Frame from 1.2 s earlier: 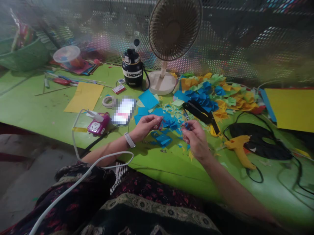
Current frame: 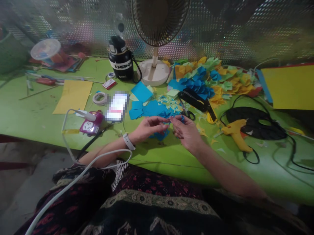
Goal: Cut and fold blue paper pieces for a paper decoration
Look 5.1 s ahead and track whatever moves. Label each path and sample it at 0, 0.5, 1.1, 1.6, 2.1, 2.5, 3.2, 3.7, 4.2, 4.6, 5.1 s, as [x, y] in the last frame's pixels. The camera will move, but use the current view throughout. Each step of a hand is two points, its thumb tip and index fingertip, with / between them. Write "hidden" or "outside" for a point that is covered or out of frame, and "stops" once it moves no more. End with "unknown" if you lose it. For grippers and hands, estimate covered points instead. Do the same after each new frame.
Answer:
blue pen: [181, 119] [180, 118] [168, 120] [169, 120] [169, 121] [173, 125] stops
left hand: [168, 126]/[168, 123] [166, 122]/[166, 123] [162, 117]/[162, 117] [162, 120]/[163, 117] [163, 121]/[162, 120] [164, 121]/[163, 120] [164, 122]/[164, 120] [162, 119]/[159, 121] [161, 117]/[160, 117] [162, 119]/[158, 120] [162, 119]/[158, 121]
right hand: [170, 118]/[174, 121] [171, 116]/[173, 120] [168, 120]/[167, 125] [169, 121]/[168, 126] [168, 123]/[166, 126] [168, 124]/[165, 126] [167, 124]/[164, 128] [164, 128]/[161, 119] [167, 125]/[162, 121] [166, 125]/[162, 122] [164, 127]/[163, 123]

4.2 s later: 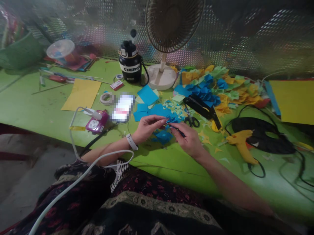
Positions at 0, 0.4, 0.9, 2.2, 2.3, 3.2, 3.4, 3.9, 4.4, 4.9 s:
blue pen: [178, 131] [178, 131] [178, 132] [178, 131] [178, 130] [174, 127] [174, 127] [189, 128] [180, 134] [184, 132]
left hand: [166, 122]/[165, 121] [167, 123]/[163, 124] [167, 123]/[162, 125] [167, 125]/[165, 125] [167, 125]/[164, 125] [166, 122]/[162, 122] [165, 118]/[161, 120] [168, 127]/[166, 125] [168, 133]/[168, 132] [166, 122]/[166, 124]
right hand: [171, 129]/[167, 126] [171, 130]/[167, 126] [169, 132]/[168, 127] [171, 132]/[166, 128] [172, 131]/[165, 127] [174, 129]/[167, 127] [174, 129]/[169, 127] [178, 127]/[179, 126] [172, 133]/[167, 129] [175, 131]/[169, 127]

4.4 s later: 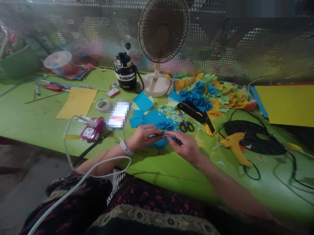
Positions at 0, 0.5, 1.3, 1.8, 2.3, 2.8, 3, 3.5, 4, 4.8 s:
blue pen: [175, 139] [177, 137] [174, 138] [173, 139] [203, 130] [202, 135] stops
small blue paper petal: [163, 134] [163, 130] [162, 131] [164, 133] [163, 132] [164, 133] [165, 136] [166, 135] [174, 136] hidden
left hand: [164, 139]/[163, 137] [161, 128]/[160, 129] [162, 125]/[161, 131] [166, 132]/[161, 137] [165, 130]/[161, 137] [167, 132]/[162, 137] [167, 133]/[162, 137] [167, 132]/[162, 138] [164, 126]/[159, 130] [160, 130]/[158, 127]
right hand: [167, 138]/[162, 135] [170, 136]/[164, 132] [167, 136]/[162, 133] [167, 136]/[162, 132] [197, 129]/[197, 125] [180, 134]/[177, 132] [166, 140]/[163, 135] [168, 139]/[164, 138] [176, 139]/[172, 137] [241, 149]/[243, 143]

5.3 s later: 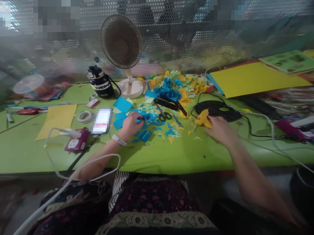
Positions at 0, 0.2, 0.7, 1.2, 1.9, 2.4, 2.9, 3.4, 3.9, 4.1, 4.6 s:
yellow hot glue gun: [204, 119] [204, 119] [222, 105] [171, 113] [179, 117] [166, 126] stops
left hand: [142, 120]/[142, 120] [142, 118]/[141, 118] [143, 117]/[140, 116] [148, 120]/[145, 121] stops
right hand: [205, 128]/[208, 117] [205, 125]/[208, 116] [208, 112]/[216, 111] [161, 119]/[166, 114] [166, 121]/[173, 121] [158, 130]/[165, 130] stops

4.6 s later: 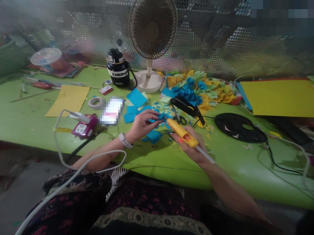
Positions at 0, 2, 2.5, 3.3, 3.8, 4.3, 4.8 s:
yellow hot glue gun: [182, 133] [232, 128] stops
left hand: [162, 122]/[159, 122] [157, 115]/[154, 116] [157, 116]/[155, 116] [156, 116]/[154, 117] [158, 117]/[155, 119] stops

